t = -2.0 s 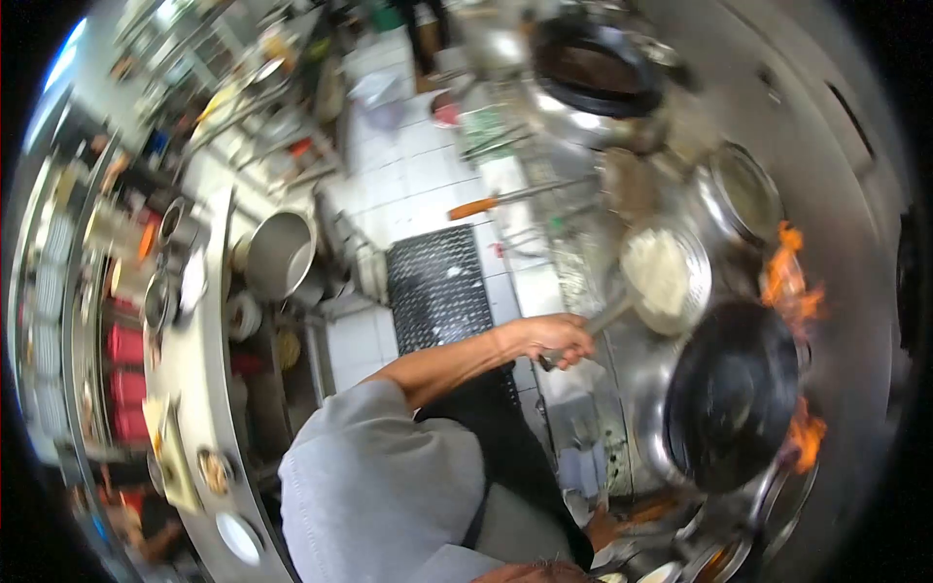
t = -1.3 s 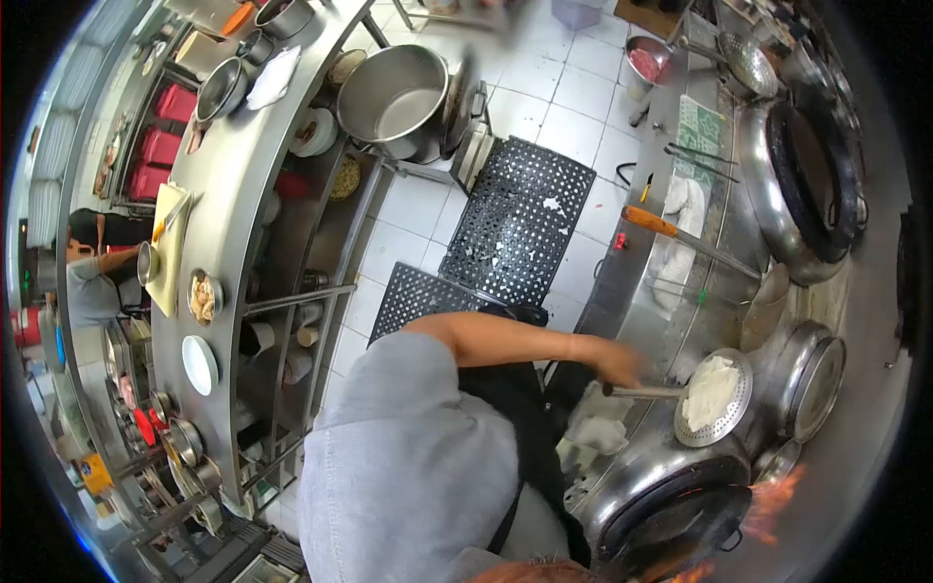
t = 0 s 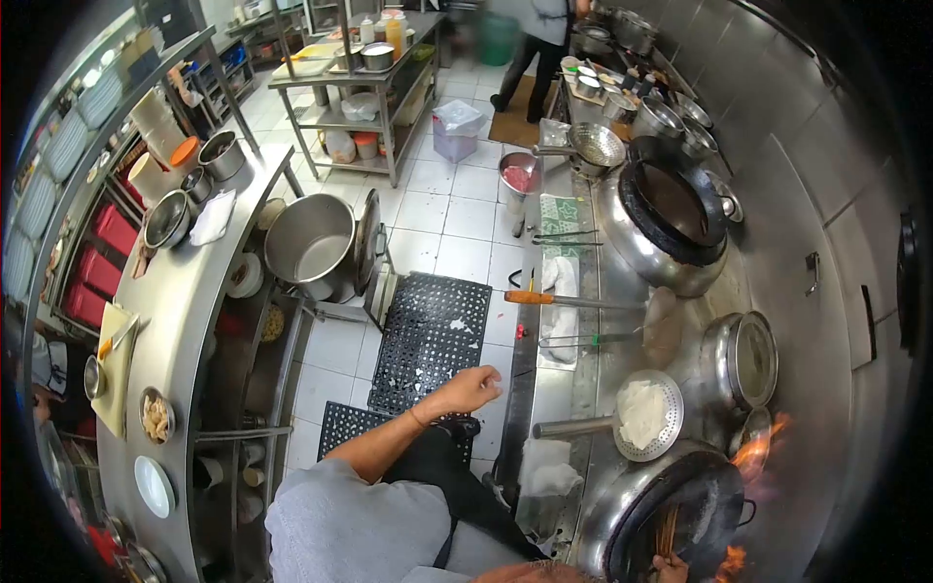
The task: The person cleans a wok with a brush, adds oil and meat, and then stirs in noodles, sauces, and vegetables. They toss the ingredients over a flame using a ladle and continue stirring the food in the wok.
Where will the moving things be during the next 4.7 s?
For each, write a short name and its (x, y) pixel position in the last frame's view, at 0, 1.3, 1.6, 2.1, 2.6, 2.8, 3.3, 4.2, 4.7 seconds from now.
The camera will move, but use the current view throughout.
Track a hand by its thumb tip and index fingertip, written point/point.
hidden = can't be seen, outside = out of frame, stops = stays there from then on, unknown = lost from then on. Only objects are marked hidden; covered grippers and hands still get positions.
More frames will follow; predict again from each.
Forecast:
bamboo wok brush: (666, 539) (683, 535) (677, 533) (687, 528) (674, 523) (684, 523) (690, 516) (696, 532) (693, 535)
left hand: (500, 393)/(497, 383) (535, 369)/(533, 361) (544, 369)/(543, 362) (556, 390)/(555, 379) (545, 393)/(544, 385) (544, 405)/(545, 395) (541, 407)/(540, 397) (555, 350)/(555, 344) (595, 390)/(599, 380)
right hand: (659, 555)/(662, 555) (674, 543)/(685, 543) (667, 546)/(680, 546) (669, 544)/(682, 544) (658, 545)/(669, 544) (666, 542)/(682, 539) (672, 534)/(682, 531) (677, 551)/(679, 556) (680, 549)/(677, 557)

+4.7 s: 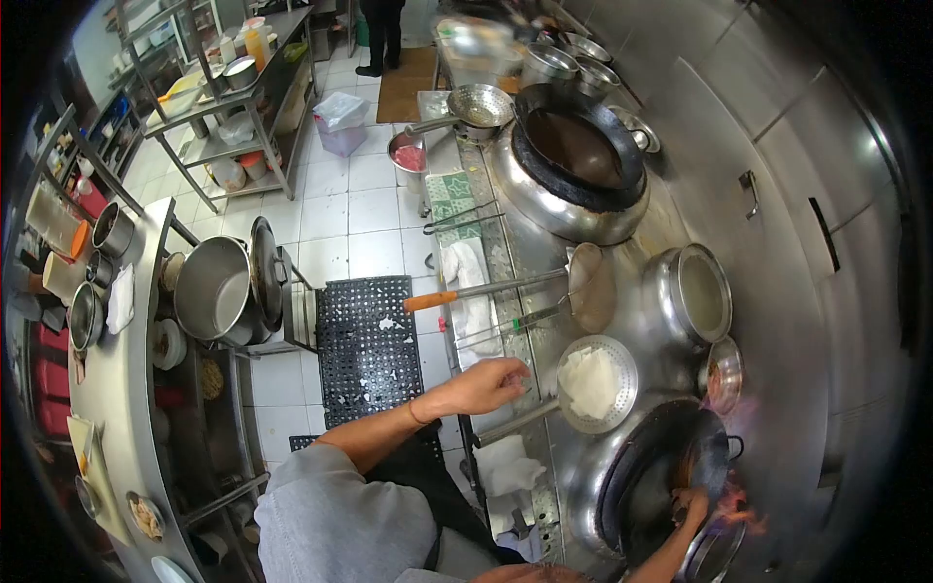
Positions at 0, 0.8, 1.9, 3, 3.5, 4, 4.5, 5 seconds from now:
bamboo wok brush: (685, 478) (687, 515) (675, 481) (655, 485) (660, 491) (670, 483) (687, 514) (683, 459)
left hand: (523, 390)/(526, 376) (479, 462)/(479, 447) (475, 456)/(477, 441) (465, 450)/(467, 435) (452, 440)/(454, 429) (475, 453)/(478, 438) (452, 387)/(455, 380) (523, 375)/(527, 373)
right hand: (675, 495)/(675, 503) (671, 529)/(685, 529) (660, 494)/(666, 497) (644, 503)/(659, 496) (648, 509)/(656, 503) (653, 500)/(665, 498) (667, 526)/(673, 534) (663, 475)/(672, 476)

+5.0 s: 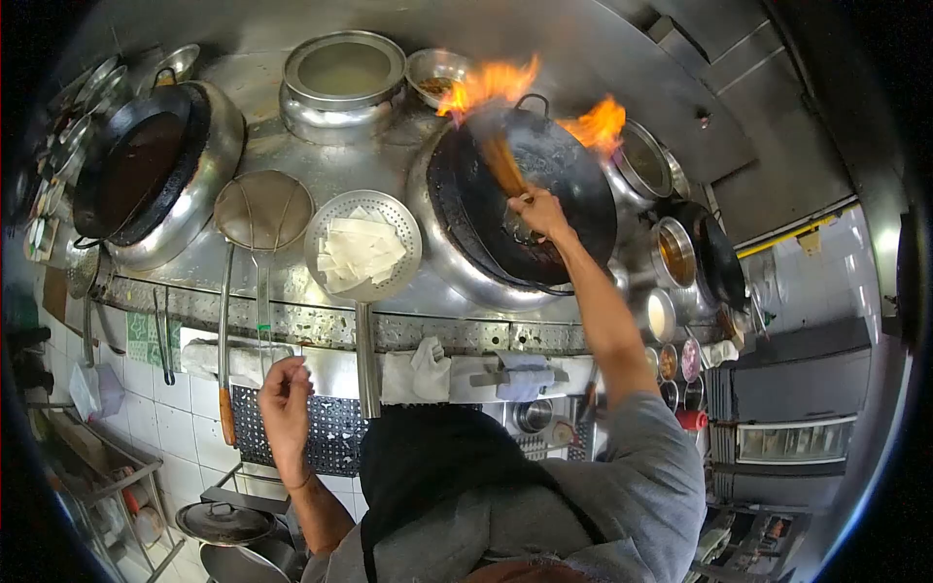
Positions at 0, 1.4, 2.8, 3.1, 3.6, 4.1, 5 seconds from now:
bamboo wok brush: (507, 172) (649, 255) (589, 325) stops
black wok: (534, 197) (534, 197) (538, 211) (533, 187) (516, 168) (502, 173) (509, 174)
left hand: (302, 372)/(303, 363) (560, 330)/(554, 327) (574, 315)/(544, 317) (570, 289)/(535, 301) (556, 272)/(529, 293) (538, 271)/(509, 293) (539, 276)/(514, 297)
right hand: (512, 203)/(521, 190) (654, 287)/(661, 270) (575, 355)/(593, 341) stops

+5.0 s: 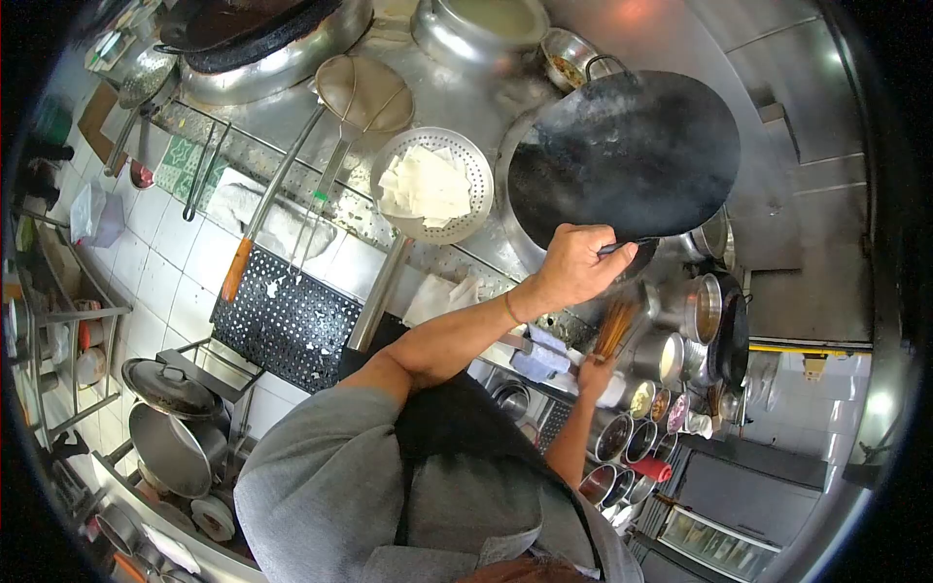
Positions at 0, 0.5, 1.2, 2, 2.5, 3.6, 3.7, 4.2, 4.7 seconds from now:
bamboo wok brush: (611, 332) (622, 332) (711, 265) (618, 199) (635, 227) (719, 224) (663, 224) (637, 195) (645, 220)
black wok: (624, 160) (649, 172) (631, 204) (646, 208) (647, 207) (644, 208) (644, 211) (646, 209) (641, 204)
left hand: (633, 249)/(602, 259) (637, 231)/(601, 243) (606, 299)/(593, 294) (617, 288)/(605, 283) stops
right hand: (592, 355)/(612, 353) (589, 355)/(608, 358) (679, 279)/(672, 268) (616, 234)/(611, 212) (630, 246)/(624, 229) (671, 236)/(685, 237) (642, 236)/(654, 233) (617, 215)/(630, 207) (637, 243)/(651, 232)

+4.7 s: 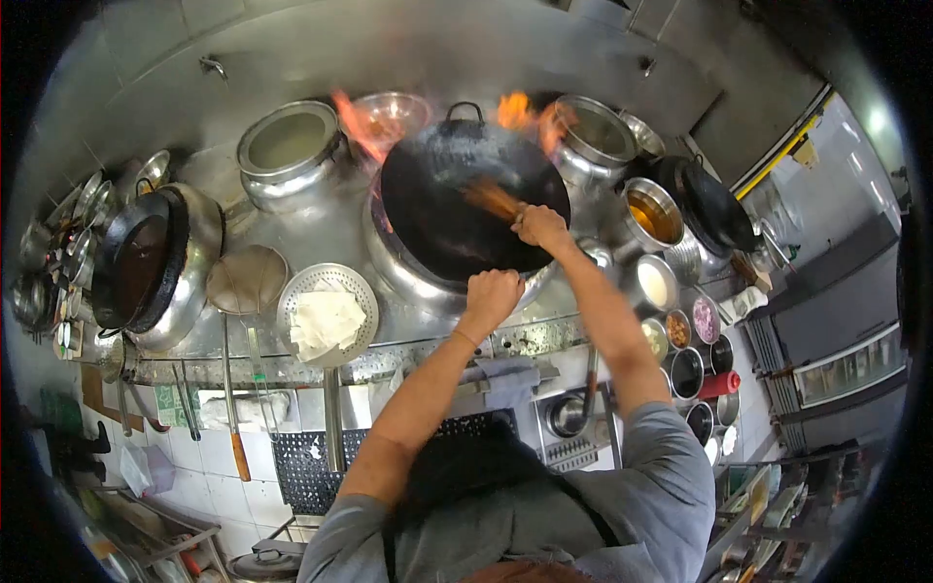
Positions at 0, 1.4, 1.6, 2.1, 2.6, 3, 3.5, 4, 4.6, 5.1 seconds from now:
bamboo wok brush: (500, 204) (597, 197) (589, 289) (572, 320) stops
black wok: (474, 200) (476, 199) (477, 200) (478, 227) (484, 205) (470, 207) stops
long steel ladle: (593, 353) (593, 353) (593, 353) (593, 353) (593, 353) (591, 328) (587, 329) (579, 327) (585, 323) (600, 331)
left hand: (523, 282)/(509, 287) (519, 282)/(506, 287) (519, 283)/(505, 286) (523, 293)/(505, 293) (505, 297)/(490, 298) (512, 299)/(497, 306) (505, 285)/(492, 292) (507, 287)/(503, 290) (508, 286)/(502, 290) (523, 284)/(510, 290)
right hand: (524, 222)/(532, 201) (594, 244)/(608, 231) (582, 326)/(593, 316) (573, 351)/(583, 346) (584, 352)/(591, 349) (598, 368)/(605, 360) (588, 386)/(595, 377) (587, 388)/(596, 378) (593, 384)/(601, 374) (577, 382)/(589, 372)

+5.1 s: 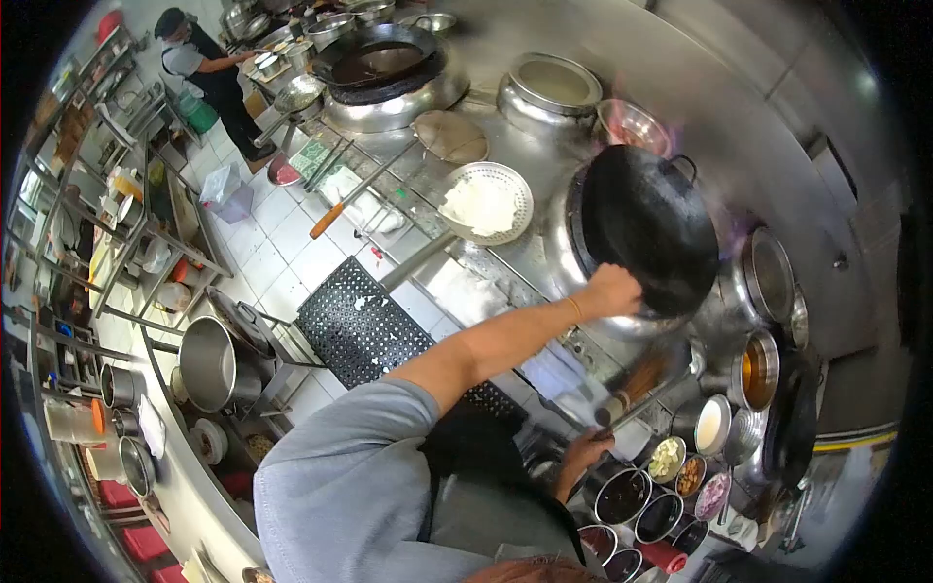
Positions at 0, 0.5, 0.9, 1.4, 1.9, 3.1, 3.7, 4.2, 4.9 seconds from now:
black wok: (649, 230) (649, 231) (647, 233) (647, 233) (647, 233) (647, 233) (648, 233) (644, 232) (733, 291)
long steel ladle: (650, 396) (650, 402) (657, 335) (727, 335) (797, 385) (809, 444) (624, 338) (625, 306) (697, 419)
left hand: (635, 303)/(622, 300) (633, 308)/(623, 298) (593, 417)/(602, 403) (531, 427)/(527, 427) (547, 393)/(552, 398) (620, 327)/(638, 311) (632, 293)/(622, 287) (599, 309)/(617, 291) (275, 432)/(305, 382)
right hand: (593, 428)/(607, 432) (593, 429)/(608, 433) (595, 428)/(609, 434) (612, 454)/(618, 453) (709, 478)/(712, 473) (739, 451)/(728, 456) (637, 364)/(635, 356) (639, 355)/(651, 337) (594, 450)/(615, 447)

